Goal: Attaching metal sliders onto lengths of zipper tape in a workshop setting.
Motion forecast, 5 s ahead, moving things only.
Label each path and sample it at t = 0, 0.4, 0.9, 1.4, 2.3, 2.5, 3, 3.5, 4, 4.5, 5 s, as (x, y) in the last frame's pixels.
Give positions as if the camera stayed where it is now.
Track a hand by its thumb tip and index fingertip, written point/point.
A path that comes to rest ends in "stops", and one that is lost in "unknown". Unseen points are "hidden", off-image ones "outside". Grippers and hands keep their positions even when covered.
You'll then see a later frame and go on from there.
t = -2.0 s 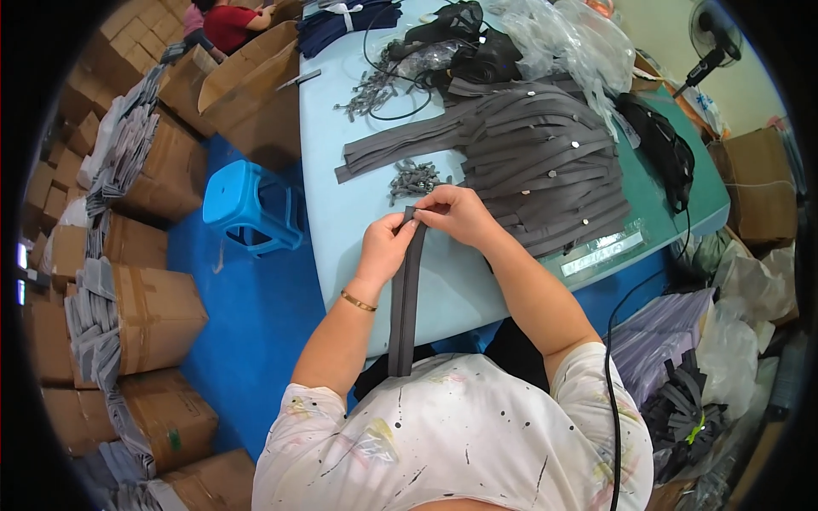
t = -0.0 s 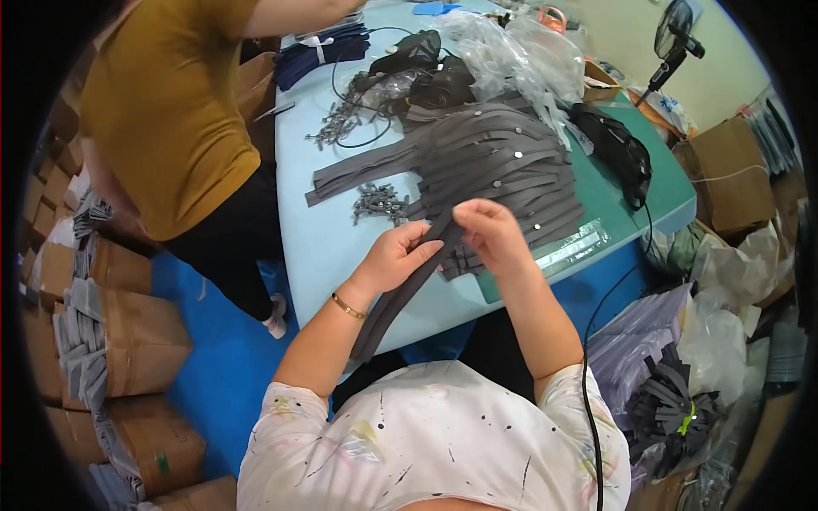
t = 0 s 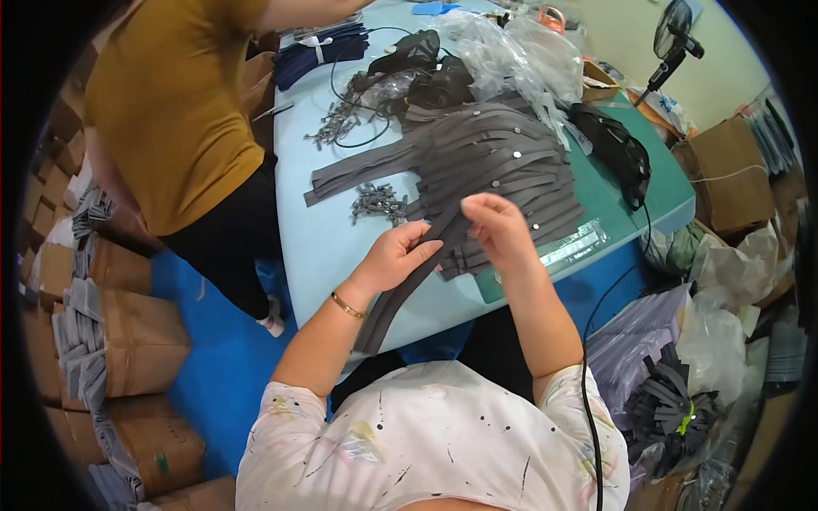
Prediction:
grey zipper tape: (410, 284) (497, 151) hidden hidden hidden hidden hidden hidden hidden hidden hidden
grey zipper tape: hidden hidden hidden (364, 172) (361, 306) (387, 304) (406, 331) (406, 307) (406, 284) (407, 291) (408, 294)
grey zipper tape: hidden hidden hidden hidden (321, 318) (353, 279) (317, 332) (326, 297) (363, 291) stops
left hand: (436, 243)/(436, 247) (483, 166)/(473, 163) (324, 182)/(322, 175) (315, 183)/(313, 179) (314, 217)/(316, 217) (349, 225)/(351, 224) (404, 286)/(396, 281) (414, 285)/(423, 276) (383, 220)/(381, 214) (393, 234)/(389, 227) (394, 238)/(391, 234)
right hand: (466, 205)/(463, 206) (566, 111)/(566, 109) (490, 165)/(499, 143) (388, 222)/(382, 212) (344, 276)/(341, 277) (374, 264)/(376, 268) (410, 275)/(407, 259) (421, 259)/(417, 244) (407, 218)/(405, 215) (394, 217)/(392, 216) (400, 221)/(401, 221)

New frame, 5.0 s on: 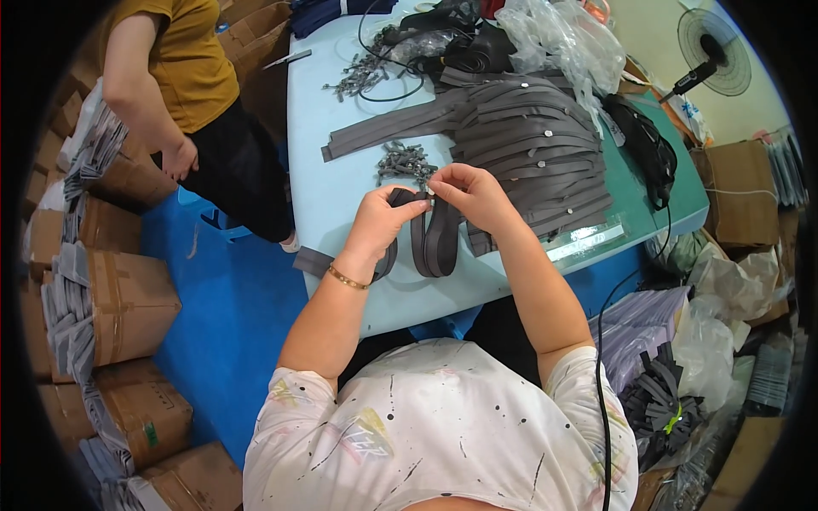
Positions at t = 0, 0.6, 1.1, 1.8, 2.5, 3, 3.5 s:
grey zipper tape: (436, 266) (433, 263) (416, 253) (422, 249) (418, 255) stops
grey zipper tape: (385, 264) (384, 259) (378, 257) (379, 253) (371, 245) stops
small metal zipper slider: (429, 189) (427, 190) (411, 188) (410, 178) (397, 174) stops
left hand: (426, 203)/(422, 199) (426, 202)/(421, 197) (406, 183)/(404, 167) (404, 185)/(404, 172) (394, 181)/(391, 169) (394, 189)/(392, 187) (396, 191)/(394, 187)
right hand: (434, 185)/(433, 186) (433, 189)/(436, 183) (417, 197)/(418, 184) (417, 188)/(422, 186) (407, 184)/(405, 172) (405, 186)/(395, 172) (406, 188)/(396, 173)

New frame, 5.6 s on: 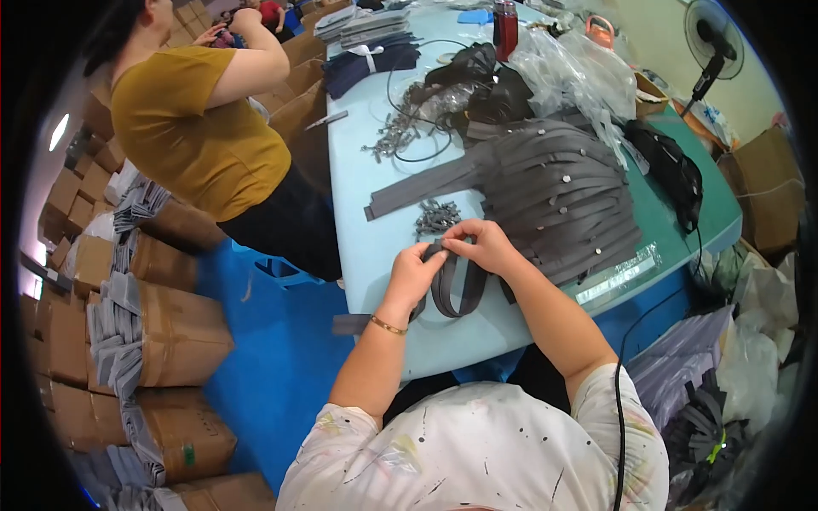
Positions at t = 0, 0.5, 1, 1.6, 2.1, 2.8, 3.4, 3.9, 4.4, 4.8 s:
grey zipper tape: (458, 309) (453, 311) (448, 312) (448, 310) (449, 310) (450, 308) (471, 272) hidden hidden hidden
grey zipper tape: (417, 308) (415, 310) (415, 309) (411, 310) (410, 312) (410, 313) (360, 329) (475, 270) (457, 315) (456, 330)
left hand: (445, 255)/(445, 254) (444, 252)/(443, 252) (444, 252)/(448, 255) (445, 254)/(447, 263) (445, 251)/(448, 254) (442, 249)/(447, 250) (467, 251)/(465, 250) (497, 211)/(495, 178) (474, 290)/(470, 230) (453, 318)/(451, 308)
right hand: (449, 245)/(448, 240) (450, 245)/(450, 238) (450, 246)/(449, 238) (454, 244)/(453, 237) (452, 245)/(454, 236) (453, 238)/(450, 230) (500, 187)/(510, 179) (604, 131)/(616, 114) (471, 267)/(466, 256) (469, 309)/(466, 298)

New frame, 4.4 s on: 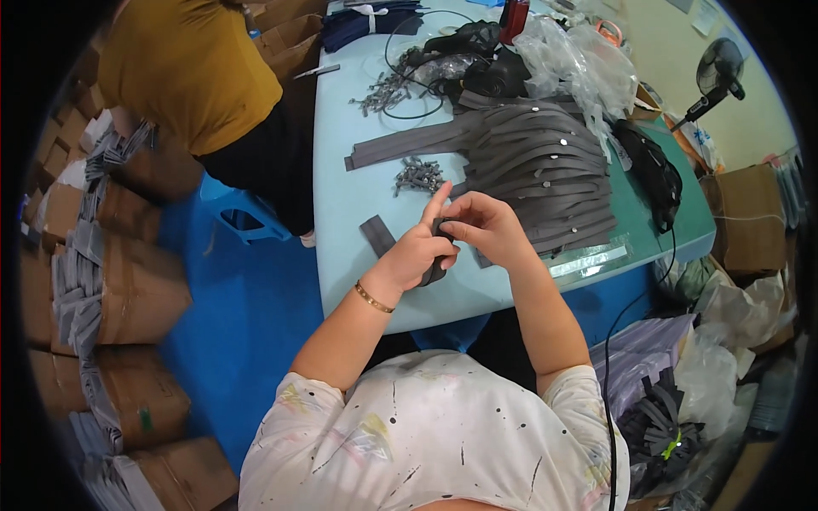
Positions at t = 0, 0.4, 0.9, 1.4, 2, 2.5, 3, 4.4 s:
grey zipper tape: (429, 273) (428, 288) (408, 278) (395, 262) (394, 264) (394, 266) (395, 265) (407, 265)
left hand: (450, 249)/(451, 190) (426, 275)/(425, 265) (409, 199)/(416, 195) (412, 194)/(414, 192) (416, 197)/(421, 196) (418, 200)/(423, 200) (420, 200)/(426, 199) (402, 186)/(404, 171)
right hand: (449, 226)/(446, 214) (443, 267)/(441, 256) (436, 192)/(439, 190) (433, 185)/(426, 177) (430, 195)/(424, 182) (432, 197)/(426, 187) (432, 195)/(426, 186) (422, 186)/(423, 179)

